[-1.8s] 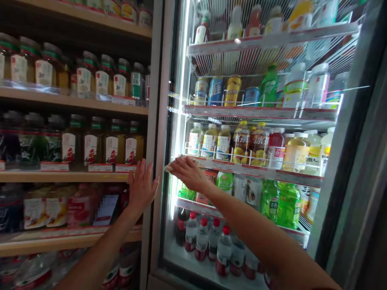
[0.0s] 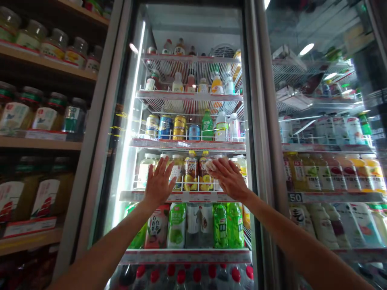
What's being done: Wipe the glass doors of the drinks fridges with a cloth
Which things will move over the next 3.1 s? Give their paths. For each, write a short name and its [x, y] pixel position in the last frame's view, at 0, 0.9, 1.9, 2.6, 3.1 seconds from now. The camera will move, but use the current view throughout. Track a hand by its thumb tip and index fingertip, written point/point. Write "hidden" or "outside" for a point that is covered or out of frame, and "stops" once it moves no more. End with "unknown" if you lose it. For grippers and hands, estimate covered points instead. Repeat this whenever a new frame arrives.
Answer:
small white cleaning cloth: [212, 166] [196, 157] [208, 159] [190, 148] [184, 162]
left hand: [175, 176]/[175, 163] [192, 171]/[193, 154] [205, 166]/[210, 156] [194, 156]/[195, 142] [181, 170]/[186, 159]
right hand: [222, 172]/[212, 163] [198, 171]/[202, 153] [232, 160]/[231, 149] stops

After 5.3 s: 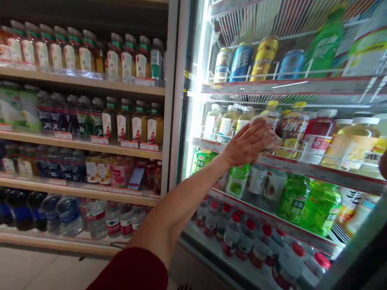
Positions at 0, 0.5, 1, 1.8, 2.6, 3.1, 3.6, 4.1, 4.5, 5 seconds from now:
small white cleaning cloth: [266, 135] [215, 140] [197, 145] [212, 147] [209, 148] [217, 160] [256, 172] [249, 146] [254, 145] [252, 147]
left hand: [249, 139]/[260, 126] [215, 147]/[219, 134] [209, 154]/[208, 140] [221, 159]/[223, 146] [216, 159]/[219, 146] [218, 168]/[223, 157] [246, 175]/[260, 169] [253, 160]/[267, 150] [258, 163]/[274, 153] [252, 163]/[268, 154]

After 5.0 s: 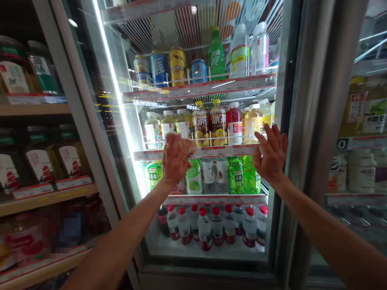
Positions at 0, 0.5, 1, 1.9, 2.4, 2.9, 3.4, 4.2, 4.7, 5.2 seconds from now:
small white cleaning cloth: [184, 147] [192, 169] [186, 174] [181, 181] [167, 165] [202, 153] [225, 154] [237, 147] [217, 125] [218, 142]
left hand: [190, 161]/[196, 150] [191, 177]/[197, 168] [183, 182]/[190, 173] [179, 187]/[184, 177] [180, 176]/[183, 165] [199, 164]/[208, 154] [219, 160]/[232, 151] [231, 154]/[245, 146] [221, 145]/[233, 131] [211, 163]/[209, 142]
right hand: [255, 148]/[254, 131] [255, 149]/[253, 133] [255, 150]/[253, 134] [254, 151]/[253, 136] [255, 151]/[252, 135] [255, 151]/[252, 135] [255, 151]/[253, 136] [263, 153]/[265, 134] [263, 154]/[267, 136] [211, 160]/[211, 142]

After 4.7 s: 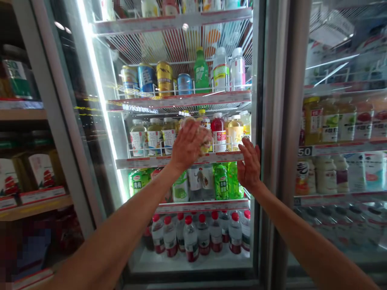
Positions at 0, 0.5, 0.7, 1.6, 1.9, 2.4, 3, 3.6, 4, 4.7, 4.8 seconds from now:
small white cleaning cloth: [198, 135] [199, 151] [210, 140] [208, 204] [219, 195] [198, 230] [169, 205] [139, 245] [118, 251] [142, 233] [153, 235]
left hand: [203, 153]/[213, 141] [193, 171]/[190, 151] [182, 166]/[178, 150] [186, 194]/[186, 181] [185, 210]/[187, 195] [171, 236]/[178, 220] [140, 242]/[147, 224] [109, 257]/[110, 237] [92, 262]/[89, 244] [120, 247]/[118, 230] [128, 245]/[127, 227]
right hand: [240, 161]/[240, 145] [193, 167]/[192, 151] [209, 148]/[205, 133] [216, 205]/[204, 199] [226, 204]/[216, 197] [209, 227]/[195, 225] [177, 226]/[164, 222] [144, 248]/[132, 244] [122, 253]/[111, 250] [152, 238]/[137, 235] [163, 238]/[148, 235]

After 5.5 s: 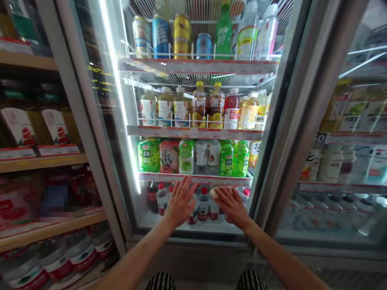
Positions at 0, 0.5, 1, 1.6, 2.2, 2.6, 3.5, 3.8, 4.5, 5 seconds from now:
small white cleaning cloth: [217, 194] [248, 167] [262, 152] [206, 151] [176, 144] [150, 141] [112, 98] [136, 87] [222, 67] [266, 46]
left hand: [193, 196]/[197, 182] [203, 191]/[209, 177] [197, 178]/[200, 163] [176, 166]/[173, 150] [150, 162]/[143, 148] [128, 156]/[122, 143] [88, 139]/[74, 121] [101, 126]/[88, 107] [153, 108]/[146, 89] [158, 93]/[150, 75]
right hand: [223, 197]/[213, 190] [243, 180]/[243, 168] [248, 167]/[255, 154] [210, 159]/[205, 146] [185, 152]/[175, 140] [159, 149]/[144, 138] [120, 124]/[106, 112] [142, 111]/[129, 98] [216, 92]/[211, 73] [246, 73]/[254, 48]

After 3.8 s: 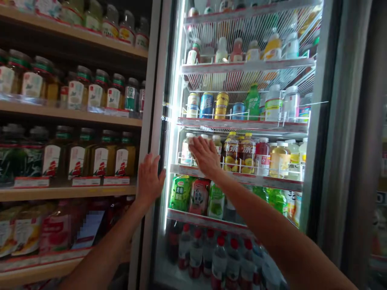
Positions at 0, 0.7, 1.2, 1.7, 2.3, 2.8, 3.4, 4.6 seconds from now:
small white cleaning cloth: [193, 143] [264, 134] [303, 124] [248, 128] [266, 123] [307, 140] [283, 170] [293, 180]
left hand: [164, 170]/[159, 156] [204, 159]/[202, 145] [209, 147]/[205, 135] [208, 149]/[204, 136] [208, 149]/[204, 137] [218, 164]/[219, 150] [224, 179]/[226, 164] [224, 191]/[224, 176]
right hand: [194, 160]/[187, 150] [258, 150]/[254, 137] [285, 139]/[291, 124] [258, 136]/[254, 123] [264, 140]/[259, 128] [295, 157]/[295, 142] [281, 184]/[276, 172] [281, 199]/[279, 185]

